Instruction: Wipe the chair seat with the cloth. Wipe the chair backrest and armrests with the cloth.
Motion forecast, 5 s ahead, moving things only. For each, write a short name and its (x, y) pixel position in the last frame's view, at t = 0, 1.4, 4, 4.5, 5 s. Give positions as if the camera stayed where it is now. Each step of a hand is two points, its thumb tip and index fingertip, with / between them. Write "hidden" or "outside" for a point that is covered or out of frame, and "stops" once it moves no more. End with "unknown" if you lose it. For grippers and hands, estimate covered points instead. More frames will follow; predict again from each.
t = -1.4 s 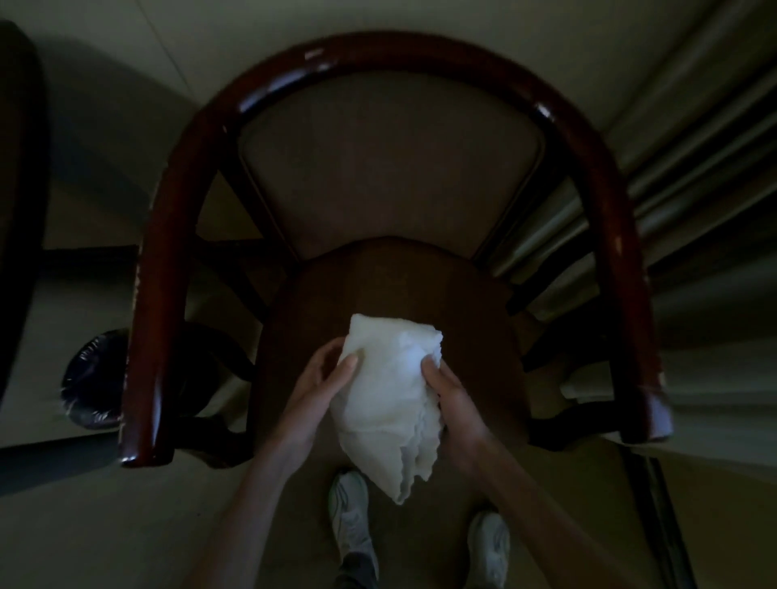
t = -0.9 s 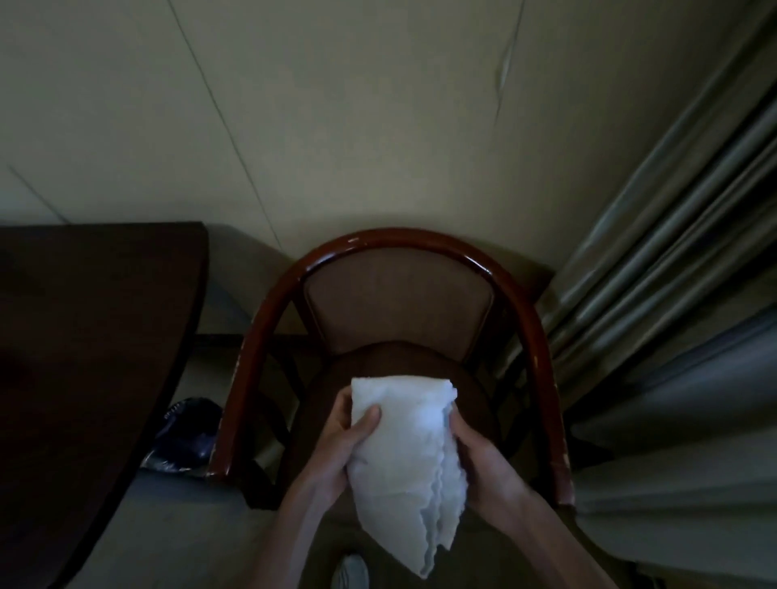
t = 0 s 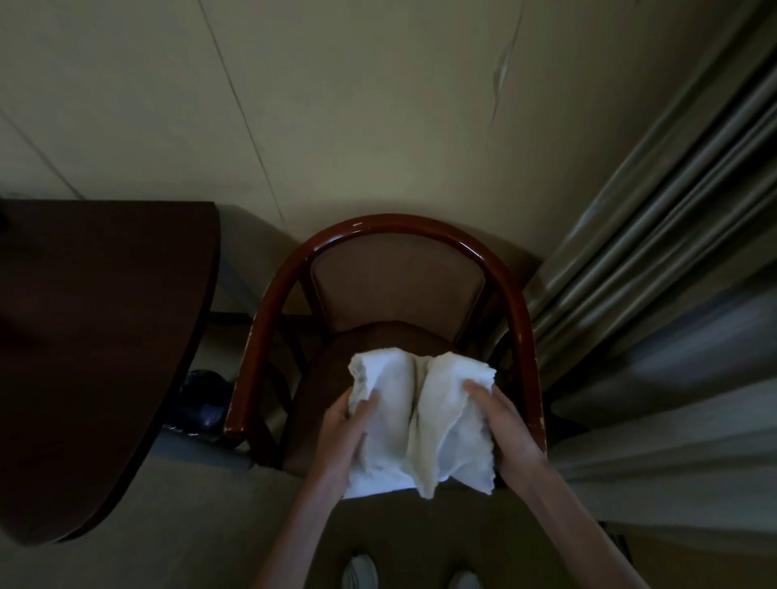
white cloth with scalloped edges: (420, 421) (424, 430) (406, 217) (379, 216) (426, 221)
left hand: (386, 393)/(382, 382) (406, 391)/(407, 380) (385, 362)/(389, 364) (393, 355)/(397, 363) (357, 294)/(362, 287)
right hand: (465, 383)/(457, 376) (438, 413)/(448, 388) (389, 231)/(386, 206) (360, 232)/(357, 211) (403, 217)/(421, 218)

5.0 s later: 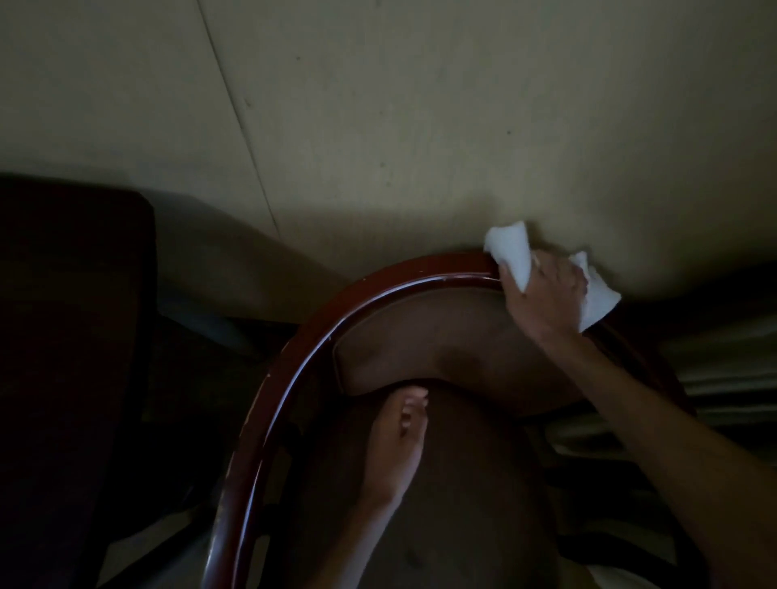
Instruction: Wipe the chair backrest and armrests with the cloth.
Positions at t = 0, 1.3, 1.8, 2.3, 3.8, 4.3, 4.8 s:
white cloth with scalloped edges: (549, 277) (247, 415) outside (221, 488) outside outside (475, 569)
left hand: (420, 406)/(428, 393) (344, 446)/(345, 427) unknown
right hand: (510, 266)/(530, 263) (225, 468)/(212, 454) outside (261, 521)/(183, 529) unknown

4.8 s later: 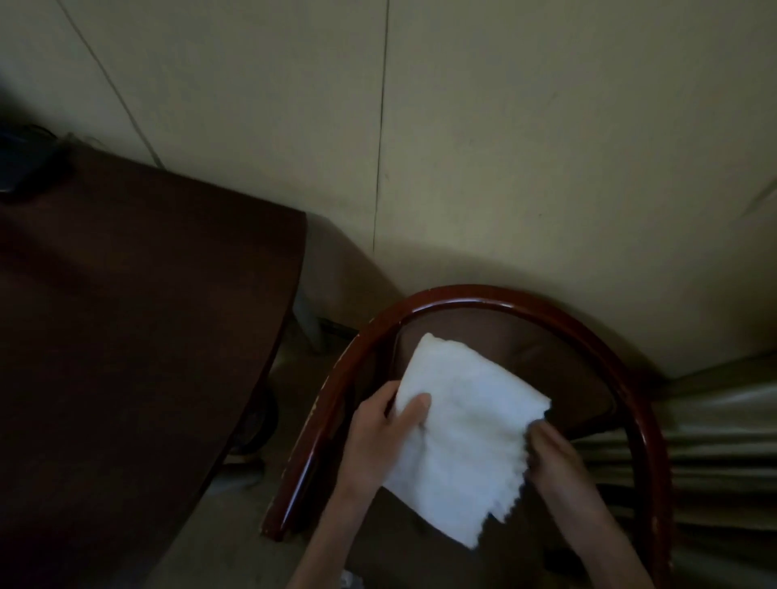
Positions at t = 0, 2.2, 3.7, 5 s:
white cloth with scalloped edges: (467, 437) hidden (630, 409) (635, 431)

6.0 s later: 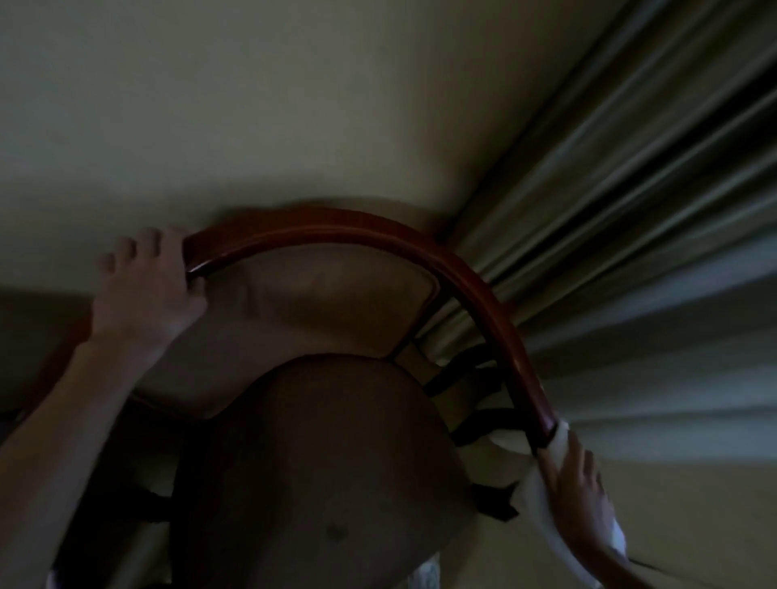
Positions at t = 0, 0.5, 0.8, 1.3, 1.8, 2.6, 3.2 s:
white cloth with scalloped edges: (561, 500) (533, 405) (496, 328) (543, 442) (477, 306) (484, 334) (235, 252)
left hand: (192, 285)/(173, 240) (258, 264)/(242, 212) (271, 255)/(257, 207) (273, 246)/(261, 206) (269, 253)/(265, 200) (123, 328)/(81, 289) (52, 505)/outside
right hand: (538, 476)/(565, 443) (512, 357)/(531, 341) (465, 290)/(488, 272) (523, 386)/(539, 372) (444, 281)/(467, 248) (452, 296)/(472, 275) (141, 260)/(157, 239)

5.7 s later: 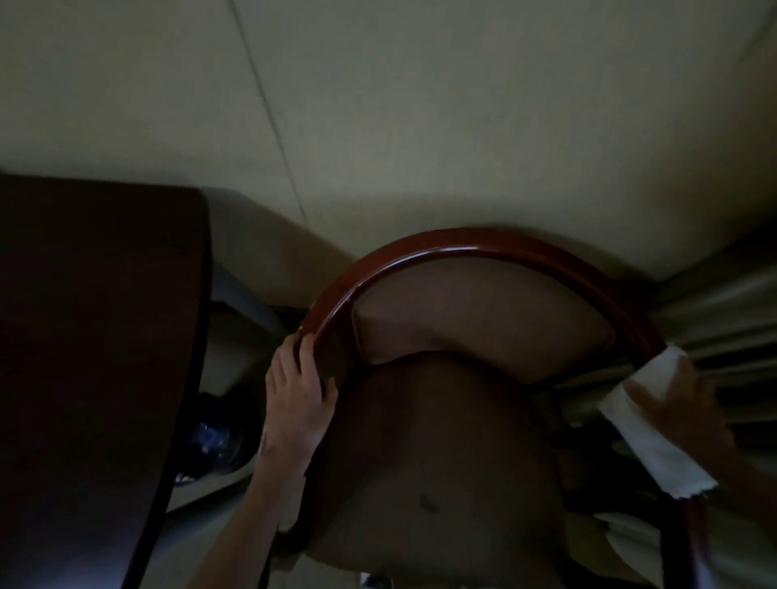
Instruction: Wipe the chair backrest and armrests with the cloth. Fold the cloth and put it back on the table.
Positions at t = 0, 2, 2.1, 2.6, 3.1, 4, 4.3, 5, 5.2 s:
white cloth with scalloped edges: hidden (588, 566) outside outside outside outside hidden outside outside

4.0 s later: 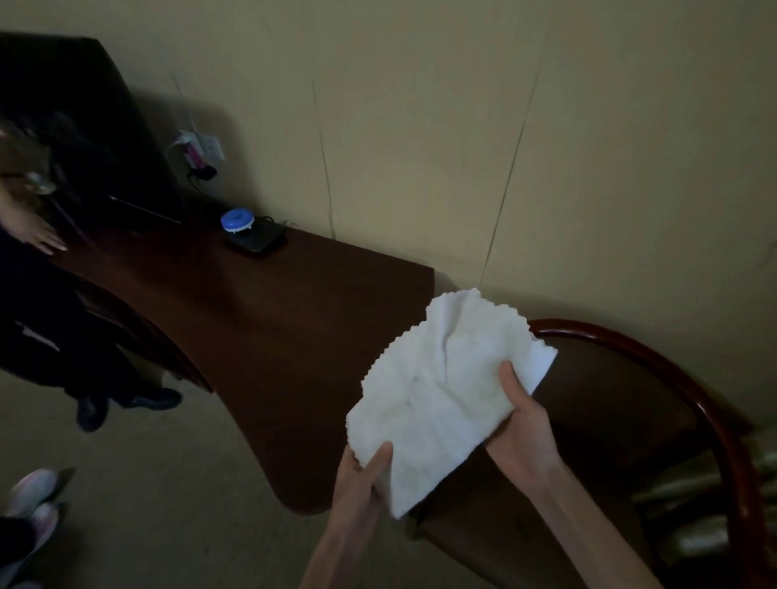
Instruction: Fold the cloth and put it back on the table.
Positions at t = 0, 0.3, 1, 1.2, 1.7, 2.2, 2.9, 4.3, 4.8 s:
white cloth with scalloped edges: (439, 391) (432, 418) (430, 426) (426, 456) (423, 441) (363, 412) (359, 400) (292, 375) (212, 332)
left hand: (397, 452)/(385, 433) (348, 385)/(368, 390) (398, 396)/(374, 364) (387, 412)/(379, 387) (409, 434)/(397, 394) (310, 380)/(315, 374) (335, 387)/(340, 396) (265, 369)/(258, 375) (182, 314)/(204, 322)
right hand: (499, 361)/(478, 353) (479, 361)/(455, 355) (484, 397)/(459, 394) (465, 427)/(490, 371) (446, 424)/(455, 389) (374, 360)/(380, 348) (374, 379)/(370, 374) (306, 352)/(314, 351) (224, 312)/(244, 310)

